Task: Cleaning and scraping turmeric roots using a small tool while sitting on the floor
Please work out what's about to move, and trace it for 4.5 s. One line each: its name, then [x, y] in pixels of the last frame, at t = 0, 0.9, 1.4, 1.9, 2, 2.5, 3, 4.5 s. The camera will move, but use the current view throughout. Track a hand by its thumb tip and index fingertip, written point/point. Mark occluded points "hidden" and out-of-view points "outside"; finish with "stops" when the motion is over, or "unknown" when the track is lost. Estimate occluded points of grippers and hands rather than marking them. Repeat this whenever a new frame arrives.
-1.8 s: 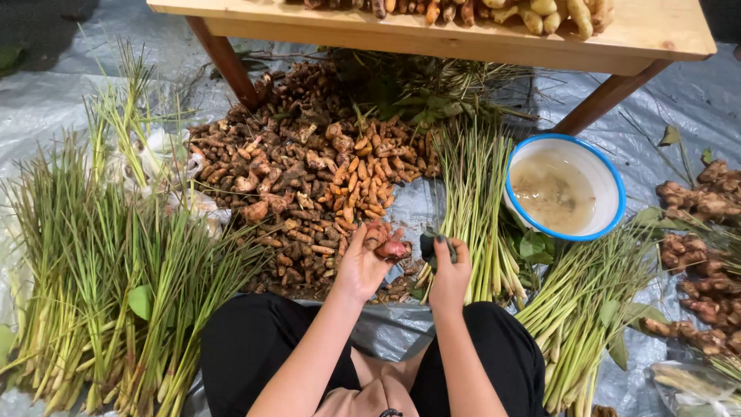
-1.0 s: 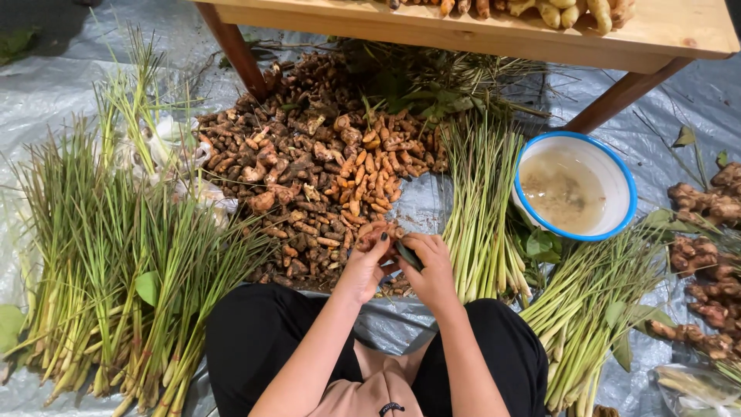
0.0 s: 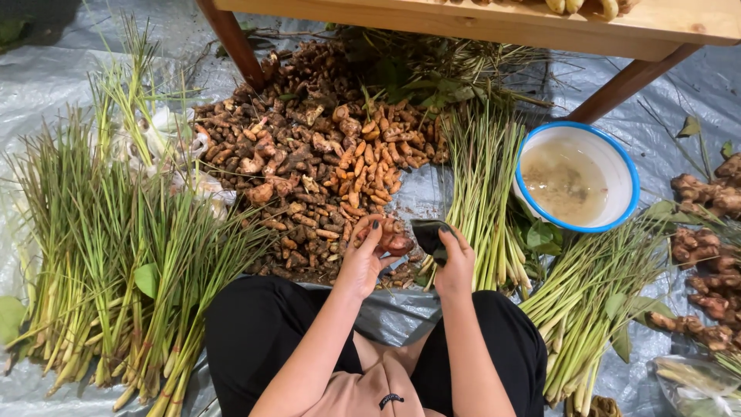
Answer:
reddish-pink galangal root: [390, 240] [378, 242] [373, 238] [378, 242] [368, 240] [370, 239] [387, 244] [383, 230]
dark green scouring pad: [430, 236] [402, 233] [388, 237] [419, 230] [393, 229] [393, 253] [406, 251] [391, 240]
left hand: [380, 223]/[379, 219] [355, 222]/[368, 222] [358, 219]/[366, 218] [349, 220]/[363, 221] [352, 219]/[367, 219] [352, 221]/[366, 221] [372, 224]/[387, 236] [376, 235]/[377, 231]
right hand: [443, 230]/[444, 227] [402, 241]/[402, 231] [383, 253]/[382, 254] [419, 246]/[412, 240] [394, 248]/[386, 245] [391, 248]/[397, 228] [414, 244]/[402, 244] [390, 248]/[386, 241]

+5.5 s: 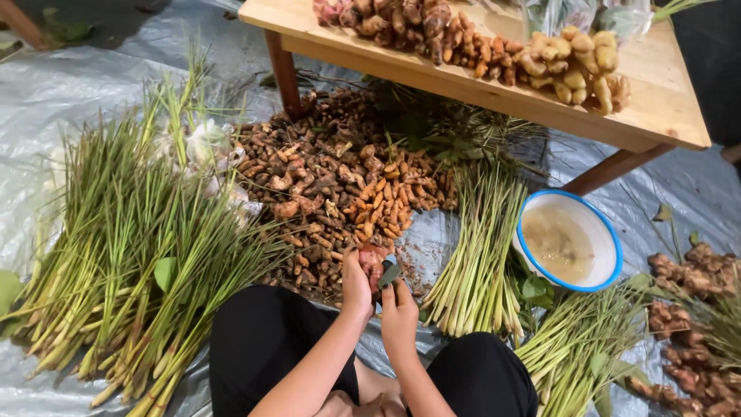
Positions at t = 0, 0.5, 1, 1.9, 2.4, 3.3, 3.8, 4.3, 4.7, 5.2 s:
reddish-pink galangal root: [372, 262] [387, 265] [379, 265] [367, 108] outside outside outside stops
dark green scouring pad: [389, 273] [399, 275] [422, 284] [386, 139] [372, 11] [366, 11] [385, 123] [411, 228] [428, 295] [412, 277]
left hand: [359, 253]/[371, 256] [378, 247]/[379, 256] [366, 230]/[387, 236] [343, 209]/[347, 211] [340, 201]/[352, 205] [336, 198]/[347, 202] [339, 201]/[348, 203] [351, 237]/[354, 232] [365, 247]/[368, 239] [404, 280]/[399, 282]
right hand: [388, 287]/[385, 273] [404, 281]/[397, 297] [436, 253]/[420, 253] [385, 112]/[388, 110] outside outside [386, 111]/[401, 96] unknown

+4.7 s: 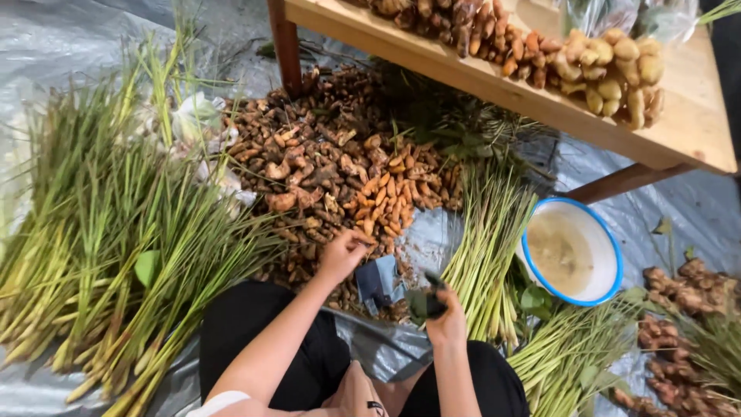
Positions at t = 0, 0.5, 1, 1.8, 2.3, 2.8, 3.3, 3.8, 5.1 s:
dark green scouring pad: [426, 300] [413, 285] [404, 290] [437, 288] [436, 282] [428, 289] [429, 299] [413, 305] [425, 298]
knobby orange-brown root: [280, 202] [280, 202] [280, 202] [305, 197] [380, 261] [419, 275] [416, 278] [407, 280] [402, 280]
left hand: [366, 249]/[369, 241] [405, 289]/[399, 289] [377, 254]/[382, 239] [310, 207]/[313, 200] [371, 240]/[390, 245] [418, 282]/[430, 276] [429, 287]/[427, 273] [417, 287]/[415, 274] [402, 276]/[407, 273]
right hand: [437, 294]/[441, 286] [434, 287]/[434, 285] [413, 303]/[421, 298] [440, 290]/[448, 286] [439, 299]/[447, 290] [418, 295]/[421, 280] [434, 294]/[416, 288] [414, 294]/[410, 281] [432, 286]/[431, 285]

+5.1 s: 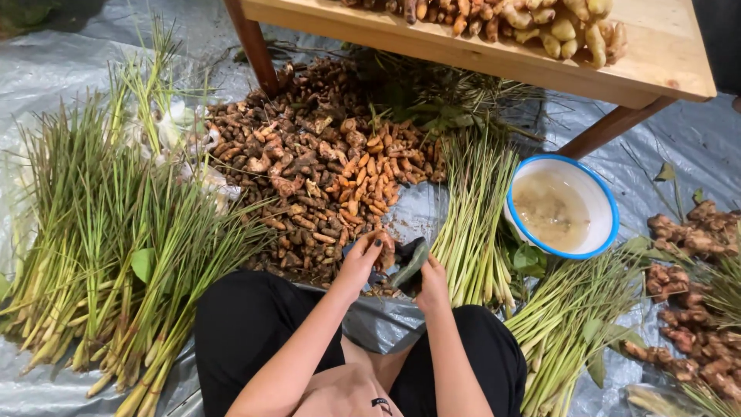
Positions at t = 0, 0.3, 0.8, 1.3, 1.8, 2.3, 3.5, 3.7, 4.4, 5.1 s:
knobby orange-brown root: [383, 248] [384, 247] [384, 248] [388, 251] [387, 248] [398, 247] [393, 259] [398, 261] [376, 243] [379, 245]
left hand: [379, 241]/[385, 239] [374, 237]/[389, 236] [377, 237]/[394, 239] [387, 241]/[401, 250] [383, 236]/[392, 237] [401, 252]/[400, 229] [388, 245]/[402, 244] [397, 251]/[404, 253] [375, 241]/[381, 242] [389, 246]/[379, 237]
right hand: [413, 250]/[414, 250] [413, 249]/[413, 245] [391, 257]/[400, 241] [398, 260]/[399, 254] [399, 262]/[397, 255] [400, 256]/[405, 249] [398, 260]/[406, 255] [404, 255]/[412, 255] [389, 273]/[390, 278] [390, 272]/[388, 274]

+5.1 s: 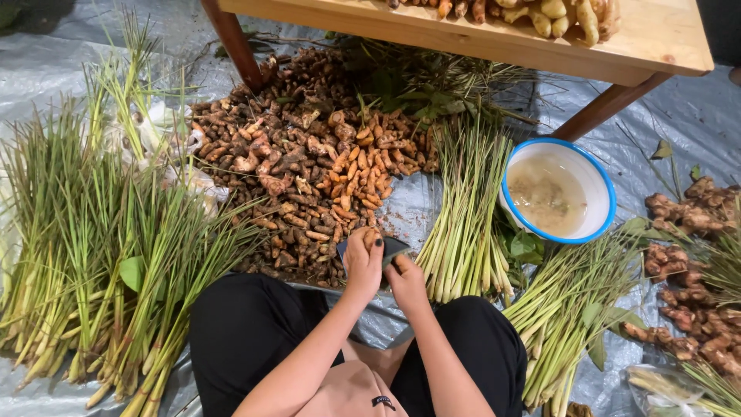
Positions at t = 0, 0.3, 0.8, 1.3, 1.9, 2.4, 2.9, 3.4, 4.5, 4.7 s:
dark green scouring pad: [394, 251] [397, 251] [398, 256] [396, 266] [403, 252] [397, 253] [407, 267] [408, 263] [394, 261] [401, 265]
knobby orange-brown root: [372, 240] [371, 242] [374, 246] [380, 246] [378, 247] [384, 248] [397, 257] [384, 246] [366, 246] [373, 249]
left hand: [381, 241]/[371, 232] [379, 243]/[369, 235] [363, 235]/[376, 233] [372, 238]/[372, 234] [388, 255]/[384, 240] [382, 258]/[385, 242] [399, 267]/[399, 253] [375, 242]/[376, 232] [380, 250]/[366, 237] [372, 245]/[366, 242]
right hand: [385, 266]/[383, 268] [385, 265]/[384, 263] [405, 251]/[404, 243] [385, 257]/[392, 254] [388, 256]/[399, 240] [386, 256]/[391, 243] [411, 246]/[412, 245] [420, 244]/[411, 242] [398, 257]/[399, 258] [410, 248]/[410, 244]

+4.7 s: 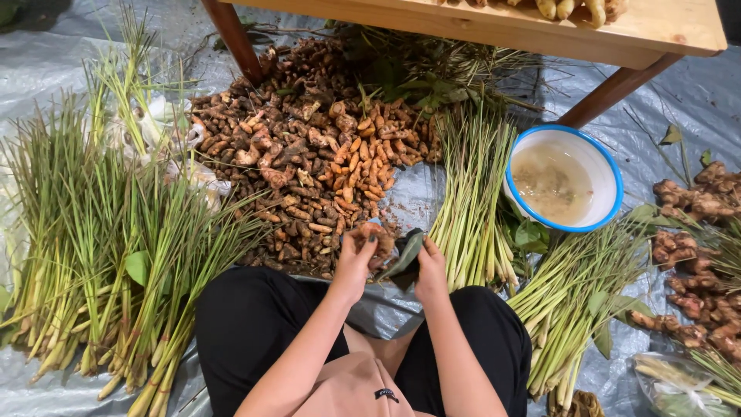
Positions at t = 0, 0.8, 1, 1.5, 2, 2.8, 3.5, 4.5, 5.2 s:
dark green scouring pad: [404, 257] [394, 247] [402, 251] [412, 248] [405, 256] [398, 249] [412, 252] [423, 240] [411, 257]
knobby orange-brown root: [375, 241] [382, 240] [390, 247] [386, 254] [394, 268] [384, 243] [384, 246] [383, 252] [374, 247]
left hand: [374, 238]/[369, 234] [379, 243]/[392, 233] [392, 252]/[399, 242] [376, 237]/[387, 243] [389, 248]/[396, 255] [369, 236]/[373, 232] [380, 241]/[380, 229] [375, 238]/[387, 243] [365, 238]/[380, 237]
right hand: [412, 239]/[413, 236] [390, 254]/[388, 239] [409, 250]/[402, 239] [416, 239]/[411, 236] [409, 241]/[398, 240] [392, 248]/[396, 248] [411, 240]/[415, 233] [418, 240]/[425, 247] [421, 240]/[421, 244]

